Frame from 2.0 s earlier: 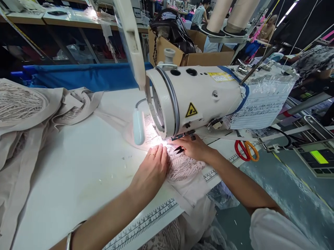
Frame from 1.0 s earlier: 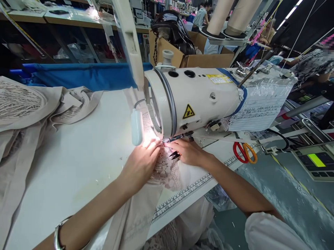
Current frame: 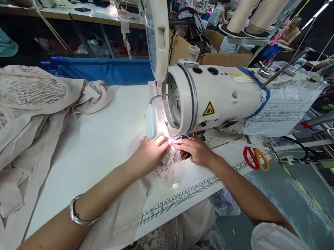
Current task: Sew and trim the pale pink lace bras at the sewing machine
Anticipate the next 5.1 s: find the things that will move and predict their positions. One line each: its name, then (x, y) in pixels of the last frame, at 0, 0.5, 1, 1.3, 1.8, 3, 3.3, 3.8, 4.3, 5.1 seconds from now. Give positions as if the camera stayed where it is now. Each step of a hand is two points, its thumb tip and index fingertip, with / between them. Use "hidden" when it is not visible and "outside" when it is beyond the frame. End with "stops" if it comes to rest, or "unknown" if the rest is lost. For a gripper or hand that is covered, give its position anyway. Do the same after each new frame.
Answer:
pale pink lace bra: (161, 149) (161, 149) (160, 142) (158, 136) (152, 136) (139, 126) (137, 117) stops
pale pink lace bra: hidden hidden hidden hidden hidden hidden outside outside (126, 236) (172, 198)
orange thread snips with black blades: (185, 155) (185, 155) (185, 155) (187, 156) (188, 157) (188, 153) (190, 160) (195, 177) outside (184, 190)
left hand: (166, 148)/(170, 149) (166, 150)/(174, 149) (167, 150)/(170, 150) (169, 154)/(169, 144) (169, 154)/(176, 155) (157, 139)/(163, 137) (138, 133)/(135, 121) outside (93, 207)/(106, 186) (161, 204)/(147, 223)
right hand: (187, 146)/(174, 148) (187, 147)/(174, 148) (188, 148)/(174, 149) (186, 148)/(176, 151) (183, 149)/(177, 152) (190, 146)/(177, 149) (192, 148)/(179, 152) (199, 170)/(180, 173) outside (170, 188)/(181, 200)

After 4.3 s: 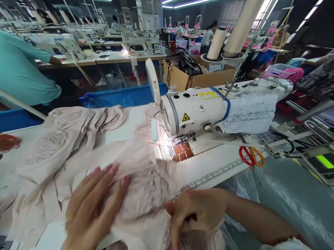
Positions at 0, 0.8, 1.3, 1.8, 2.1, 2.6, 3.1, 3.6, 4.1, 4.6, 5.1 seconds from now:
pale pink lace bra: (141, 194) (172, 184) (170, 191) (170, 195) (167, 191) (170, 186) (186, 177) (187, 175) (186, 174) (187, 176) (187, 177)
orange thread snips with black blades: (189, 217) (182, 180) (175, 186) (181, 192) (172, 197) (184, 187) (186, 163) (188, 145) (183, 146) (182, 151) (179, 155)
left hand: (120, 188)/(127, 172) (165, 191)/(156, 209) (168, 197)/(156, 215) unknown
right hand: (180, 225)/outside (170, 177)/(181, 190) (164, 194)/(180, 193) (170, 196)/(186, 197) (168, 201)/(174, 199) (186, 187)/(178, 189) unknown

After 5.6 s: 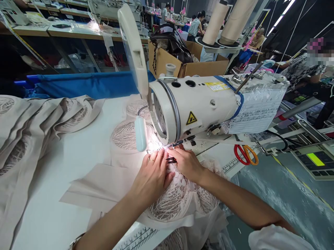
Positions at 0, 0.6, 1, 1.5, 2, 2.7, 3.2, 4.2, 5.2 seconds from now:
pale pink lace bra: (185, 190) (187, 189) (187, 188) (178, 182) (177, 183) (174, 175) (175, 173) (175, 168) (174, 162)
orange thread snips with black blades: (172, 160) (172, 160) (175, 160) (171, 156) (186, 177) (181, 162) (180, 160) (187, 158) (184, 158)
left hand: (171, 169)/(167, 154) (171, 168)/(166, 153) (166, 177)/(173, 164) (163, 167)/(167, 163) (170, 176)/(170, 165) (170, 171)/(169, 165) (169, 170)/(166, 163) (170, 171)/(167, 162) (164, 164)/(164, 154)
right hand: (173, 156)/(166, 151) (175, 156)/(166, 151) (176, 155)/(168, 154) (174, 153)/(172, 156) (182, 169)/(186, 173) (184, 159)/(168, 152) (181, 156)/(169, 153) (184, 158)/(180, 150) (182, 149)/(172, 153)

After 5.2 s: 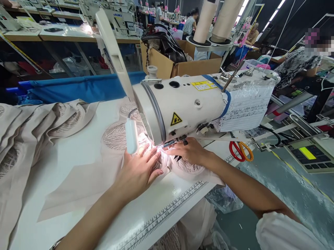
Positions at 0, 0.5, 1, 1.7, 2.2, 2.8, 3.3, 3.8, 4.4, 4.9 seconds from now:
pale pink lace bra: (119, 128) (117, 130) (68, 131) (36, 141) (72, 189) outside hidden outside hidden hidden
pale pink lace bra: (168, 162) (166, 159) (161, 174) stops
orange thread snips with black blades: (179, 158) (178, 148) (162, 196) (109, 156) (140, 169) (183, 239) (211, 240) (209, 220) (216, 245) outside
left hand: (158, 165)/(159, 154) (144, 151)/(147, 144) outside/(47, 119) outside unknown
right hand: (177, 149)/(168, 153) (174, 148)/(174, 144) (148, 204)/(153, 215) (113, 138)/(105, 150) (117, 174)/(120, 197) outside outside (207, 245)/(211, 232) outside unknown

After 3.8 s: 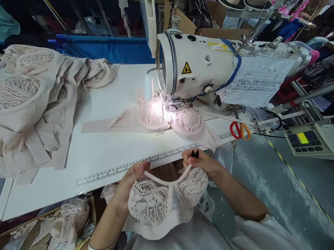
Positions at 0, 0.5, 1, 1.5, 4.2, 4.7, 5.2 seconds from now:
pale pink lace bra: (168, 198) (169, 199) (178, 192) (190, 184) (162, 142) (162, 142) (151, 144)
orange thread snips with black blades: (195, 155) (195, 166) (200, 169) (207, 172) (199, 156) (198, 156) hidden
left hand: (147, 167)/(138, 179) (154, 163)/(144, 174) unknown
right hand: (189, 160)/(194, 165) (193, 181)/(186, 178) unknown

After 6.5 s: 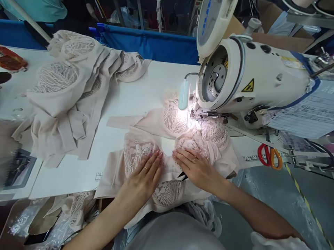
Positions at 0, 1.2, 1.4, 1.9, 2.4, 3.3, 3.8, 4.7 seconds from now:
orange thread snips with black blades: (184, 176) (187, 170) (187, 170) (186, 170) (186, 170) (185, 169) (191, 175) (194, 190)
left hand: (152, 174)/(163, 164) (148, 175)/(164, 165) (147, 175)/(164, 165) (150, 175)/(164, 164) (150, 176)/(167, 168) (148, 175)/(166, 162) (149, 175)/(166, 163) (152, 191)/(165, 176)
right hand: (183, 163)/(174, 156) (186, 158)/(172, 152) (187, 159)/(171, 154) (188, 158)/(172, 153) (188, 159)/(172, 154) (187, 158)/(172, 152) (189, 161)/(178, 155) (193, 175)/(181, 172)

